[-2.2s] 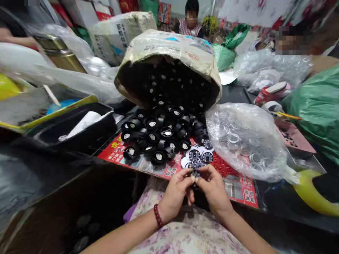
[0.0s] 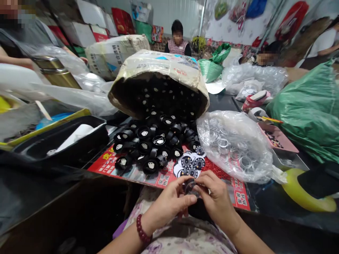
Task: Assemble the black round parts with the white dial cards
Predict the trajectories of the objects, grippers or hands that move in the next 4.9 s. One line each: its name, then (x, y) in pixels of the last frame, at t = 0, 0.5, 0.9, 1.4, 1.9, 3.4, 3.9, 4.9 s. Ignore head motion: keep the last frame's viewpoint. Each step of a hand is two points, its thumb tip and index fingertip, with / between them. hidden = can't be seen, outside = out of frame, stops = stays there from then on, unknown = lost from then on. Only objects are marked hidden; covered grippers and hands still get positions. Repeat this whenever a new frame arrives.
black round casing: (160, 161) (160, 161) (160, 161) (164, 154) (171, 164) (185, 181) (187, 184) (180, 173)
round printed dial card: hidden hidden hidden (186, 175) (190, 187) (191, 184) (191, 184) (178, 173)
left hand: (197, 193)/(195, 179) (199, 195)/(201, 187) unknown
right hand: (199, 183)/(195, 185) (192, 189)/(190, 186) (200, 179)/(198, 179) (194, 173)/(192, 169) (195, 182)/(187, 184) (191, 179)/(194, 186) (192, 191)/(189, 184) (187, 188)/(188, 187)

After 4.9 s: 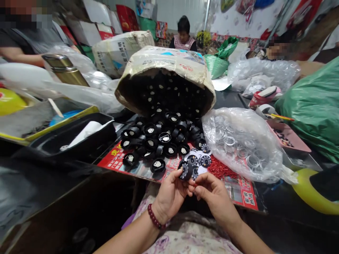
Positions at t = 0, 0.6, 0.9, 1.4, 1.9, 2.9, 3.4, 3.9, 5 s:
black round casing: (185, 171) (190, 174) (191, 175) (192, 177) (194, 172) (189, 175) (192, 186) hidden hidden
black round casing: (158, 166) (158, 166) (158, 166) (158, 166) (158, 166) (158, 166) (158, 166) hidden (184, 178)
round printed dial card: (184, 171) (190, 174) (191, 174) (192, 176) (194, 171) (189, 174) (192, 185) hidden hidden
round printed dial card: hidden hidden hidden hidden hidden hidden hidden (192, 172) (187, 180)
clear round plastic cover: hidden hidden hidden hidden hidden (191, 173) (192, 184) hidden hidden
left hand: (184, 168)/(189, 175) (194, 178)/(192, 167) (196, 177)/(196, 171) (195, 176)/(195, 172) (199, 176)/(202, 178) (192, 174)/(193, 170) (196, 187)/(199, 179) unknown
right hand: (193, 186)/(194, 185) (198, 177)/(192, 180) (198, 178)/(194, 181) (194, 178)/(199, 172) (199, 178)/(197, 182) (195, 186)/(188, 181) (196, 184)/(193, 178) (193, 161)/(193, 158) (189, 177)/(190, 177)

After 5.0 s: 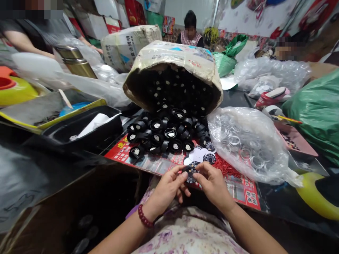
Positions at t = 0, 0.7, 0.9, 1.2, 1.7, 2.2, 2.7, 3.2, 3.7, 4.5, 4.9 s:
black round casing: (189, 174) (189, 173) (190, 173) (191, 179) (192, 185) (193, 176) (194, 184) (195, 186) (193, 181) (193, 179) (192, 173)
round printed dial card: (192, 175) (202, 173) (200, 175) (206, 200) (208, 195) (210, 191) (208, 188) (206, 186) (204, 183) (204, 181) (199, 181)
left hand: (190, 171)/(190, 167) (185, 170)/(188, 173) (188, 171)/(189, 172) (193, 177)/(192, 173) (194, 179)/(196, 178) (190, 174)/(192, 174) (197, 181)/(197, 176) (196, 181)/(195, 181) (193, 178)/(195, 176) (194, 174)/(194, 175) (191, 169)/(191, 167)
right hand: (195, 172)/(195, 172) (206, 167)/(208, 168) (203, 169)/(205, 168) (204, 188)/(193, 176) (205, 194)/(187, 180) (209, 181)/(205, 165) (205, 193)/(188, 178) (208, 195)/(191, 184) (206, 176)/(204, 170) (207, 174)/(209, 178) (201, 175)/(204, 179)

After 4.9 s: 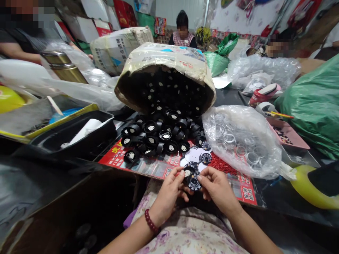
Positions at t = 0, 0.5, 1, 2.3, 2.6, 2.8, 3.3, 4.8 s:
black round casing: (189, 174) (178, 160) (192, 174) (187, 171) (184, 172) (185, 172) (182, 169) (190, 172)
round printed dial card: (195, 182) (190, 187) (197, 177) (187, 171) (184, 172) (186, 172) (181, 169) (191, 171)
left hand: (187, 171)/(187, 169) (179, 160)/(178, 155) (194, 174)/(193, 168) (186, 168)/(188, 169) (183, 170)/(184, 171) (185, 169)/(186, 170) (182, 166)/(185, 168) (193, 170)/(193, 166)
right hand: (197, 175)/(199, 179) (193, 180)/(195, 183) (197, 170)/(200, 175) (213, 173)/(209, 176) (213, 168)/(210, 172) (219, 161)/(215, 163) (190, 177)/(191, 183) (193, 173)/(196, 169)

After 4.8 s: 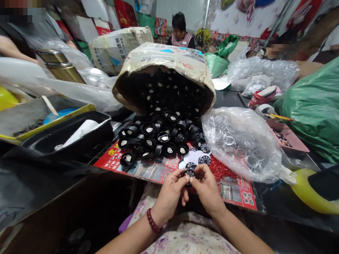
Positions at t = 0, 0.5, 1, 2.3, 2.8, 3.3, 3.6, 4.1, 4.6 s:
black round casing: (183, 150) (183, 150) (183, 150) (183, 150) (182, 146) (168, 166) (173, 171) (187, 173) (187, 177)
round printed dial card: hidden hidden hidden (204, 161) (206, 158) (199, 176) (189, 172) (191, 176) (192, 177)
left hand: (192, 174)/(192, 170) (193, 176)/(196, 184) (195, 178)/(191, 174) unknown
right hand: (191, 177)/(195, 173) (196, 178)/(193, 184) (239, 150)/(240, 152) (209, 164)/(209, 161) (209, 150)/(210, 154) (201, 176)/(198, 181) (193, 170)/(191, 168) (195, 169)/(197, 170) (194, 171)/(196, 177)

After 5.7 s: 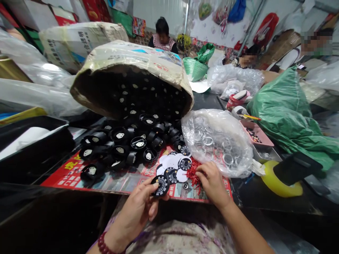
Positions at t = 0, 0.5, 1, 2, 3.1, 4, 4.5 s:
black round casing: (159, 186) (161, 185) (161, 183) (161, 180) (166, 182) (166, 187) (169, 181)
round printed dial card: (160, 186) (162, 185) (162, 183) (161, 181) (166, 181) (166, 187) (169, 179)
left hand: (160, 182)/(159, 185) (162, 181)/(163, 179) unknown
right hand: (199, 172)/(196, 175) (201, 167)/(197, 170) (272, 129)/(269, 127) (189, 180)/(186, 176) (172, 185)/(170, 184) (172, 183)/(172, 182) (170, 186)/(167, 193)

